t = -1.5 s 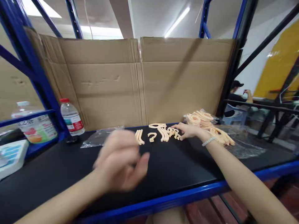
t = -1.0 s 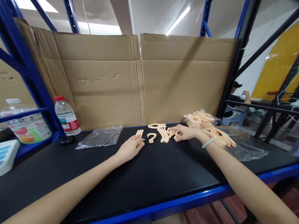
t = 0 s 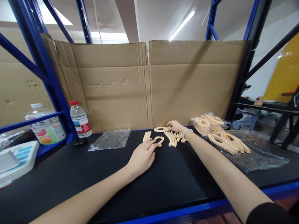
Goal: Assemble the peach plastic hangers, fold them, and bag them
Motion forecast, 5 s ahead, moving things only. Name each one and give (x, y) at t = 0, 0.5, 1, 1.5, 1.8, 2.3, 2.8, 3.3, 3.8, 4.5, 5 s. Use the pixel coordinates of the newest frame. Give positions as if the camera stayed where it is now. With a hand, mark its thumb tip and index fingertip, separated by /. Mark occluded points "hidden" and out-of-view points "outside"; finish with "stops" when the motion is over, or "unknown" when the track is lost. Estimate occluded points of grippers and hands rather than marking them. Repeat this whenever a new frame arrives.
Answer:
peach plastic folding hanger: (162, 129) (163, 125) (156, 140) (154, 145) (153, 144) (151, 143) (152, 142) (158, 150) (155, 158) (153, 161) (152, 162)
peach plastic hanger arm: hidden hidden hidden hidden hidden hidden hidden hidden (172, 139) (172, 142) (178, 156)
left hand: (153, 153)/(158, 146) (154, 154)/(161, 146) (150, 138)/(148, 130) (154, 140)/(156, 138) (153, 137)/(154, 136) (147, 136)/(148, 137) (143, 134)/(145, 134) (160, 152)/(160, 152) (161, 150)/(161, 150) (159, 149)/(156, 158) (161, 149)/(157, 159)
right hand: (166, 128)/(165, 126) (167, 120)/(166, 120) (167, 133)/(164, 128) (163, 137)/(159, 130) (163, 138)/(160, 132) (162, 142)/(159, 140) (166, 137)/(169, 138) (164, 142)/(164, 139) (162, 147)/(163, 145) (164, 145)/(161, 151) (164, 149)/(163, 154)

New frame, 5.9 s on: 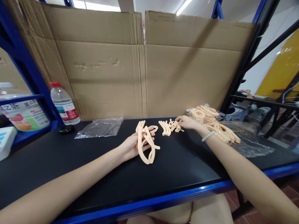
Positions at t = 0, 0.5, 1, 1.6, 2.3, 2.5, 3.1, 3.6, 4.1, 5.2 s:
peach plastic folding hanger: (147, 146) (145, 144) (145, 142) (148, 142) (147, 139) (144, 138) (143, 134) (143, 136) (142, 135) (146, 143)
peach plastic hanger arm: hidden hidden hidden hidden hidden hidden hidden (159, 138) (163, 115) hidden
left hand: (148, 133)/(152, 128) (146, 134)/(150, 126) (138, 127)/(147, 131) (152, 135)/(152, 133) (147, 133)/(145, 132) (144, 132)/(143, 131) (143, 129)/(144, 133) (143, 130)/(144, 135) (139, 130)/(142, 134) (146, 133)/(145, 141)
right hand: (179, 124)/(175, 122) (159, 149)/(148, 139) (153, 147)/(154, 145) (154, 143)/(157, 145) (154, 147)/(154, 145) (155, 147)/(156, 144) (159, 138)/(157, 140) (159, 138)/(160, 142) (166, 128)/(161, 130) (158, 145)/(151, 148)

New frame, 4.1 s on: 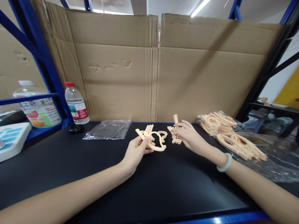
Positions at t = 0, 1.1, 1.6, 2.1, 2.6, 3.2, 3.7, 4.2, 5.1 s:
peach plastic folding hanger: (153, 142) (158, 151) (161, 149) (158, 145) (155, 157) (150, 166) (146, 159) (153, 149) (164, 156)
peach plastic hanger arm: hidden hidden hidden (178, 146) (182, 163) (168, 153) (189, 125) (183, 132) hidden
peach plastic hanger hook: hidden hidden hidden hidden hidden hidden (152, 156) (160, 146) (167, 157)
left hand: (150, 136)/(153, 140) (158, 140)/(156, 148) (162, 143)/(162, 147) (156, 141)/(159, 138) (157, 151)/(158, 153) (159, 151)/(158, 156) (152, 138)/(152, 141) (148, 138)/(149, 137) (160, 150)/(164, 145)
right hand: (179, 135)/(173, 137) (171, 155)/(163, 157) (169, 151)/(162, 139) (172, 139)/(168, 133) (166, 149)/(164, 158) (167, 153)/(173, 163) (190, 125)/(184, 125) (192, 133)/(181, 131) (167, 162)/(169, 159)

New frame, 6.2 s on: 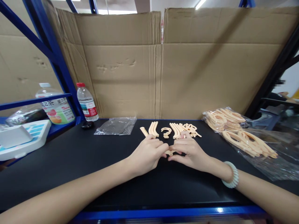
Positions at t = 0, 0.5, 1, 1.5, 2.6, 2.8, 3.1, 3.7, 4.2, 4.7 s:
peach plastic hanger hook: (171, 152) (178, 139) (178, 138) (161, 130) (164, 123) stops
peach plastic hanger arm: (146, 133) (141, 124) (146, 130) (146, 122) stops
left hand: (165, 151)/(164, 156) (146, 133)/(154, 135) (144, 134)/(150, 137) (159, 148)/(161, 134) (160, 139)/(158, 128) stops
right hand: (168, 159)/(170, 156) (173, 141)/(171, 139) (172, 140)/(169, 137) (165, 135)/(162, 137) (172, 133)/(173, 135) (172, 127)/(172, 130) (183, 130)/(180, 123) (184, 124)/(182, 117) (168, 130)/(169, 120) (161, 131)/(158, 123)

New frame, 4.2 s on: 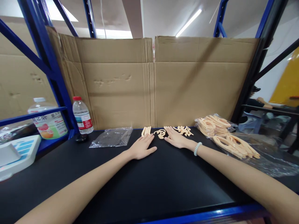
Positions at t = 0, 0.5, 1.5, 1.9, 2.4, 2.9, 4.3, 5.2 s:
peach plastic hanger arm: (143, 131) (143, 131) (143, 131) (143, 131) (143, 131) (143, 131) (143, 131) (135, 134)
left hand: (157, 148)/(155, 137) (157, 148)/(155, 136) (147, 141)/(148, 135) (142, 141)/(144, 135) (143, 141)/(145, 135) (144, 141)/(146, 134) (141, 140)/(146, 134) (142, 139)/(145, 140)
right hand: (164, 138)/(164, 128) (157, 140)/(154, 132) (169, 144)/(166, 146) (168, 146)/(165, 147) (169, 146)/(165, 147) (169, 146)/(165, 147) (167, 144)/(164, 145) (162, 125)/(159, 126)

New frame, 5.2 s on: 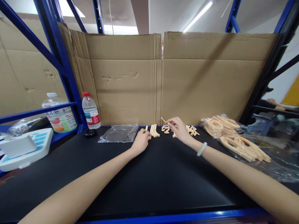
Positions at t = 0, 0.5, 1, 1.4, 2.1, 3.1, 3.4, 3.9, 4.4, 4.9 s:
peach plastic hanger arm: (147, 131) (163, 131) (168, 135) (163, 135) (160, 139) (164, 143) (164, 142) (160, 137) (161, 136) (158, 134)
curved peach plastic hanger piece: (167, 123) (174, 138) (175, 140) (176, 137) (175, 140) (176, 141) (176, 141) (174, 140) (174, 140) (170, 135)
left hand: (148, 136)/(151, 137) (164, 143)/(167, 143) (168, 144)/(164, 135) (168, 145)/(165, 138) (169, 146)/(164, 142) (173, 149)/(167, 146) (174, 149)/(169, 146) (169, 143)/(164, 139) stops
right hand: (169, 123)/(166, 124) (173, 139)/(173, 139) (172, 140)/(171, 141) (173, 143)/(177, 137) (173, 141)/(174, 143) (172, 146)/(175, 145) (173, 146)/(175, 145) (170, 143)/(175, 145) (170, 143)/(174, 145) (178, 133)/(174, 130)

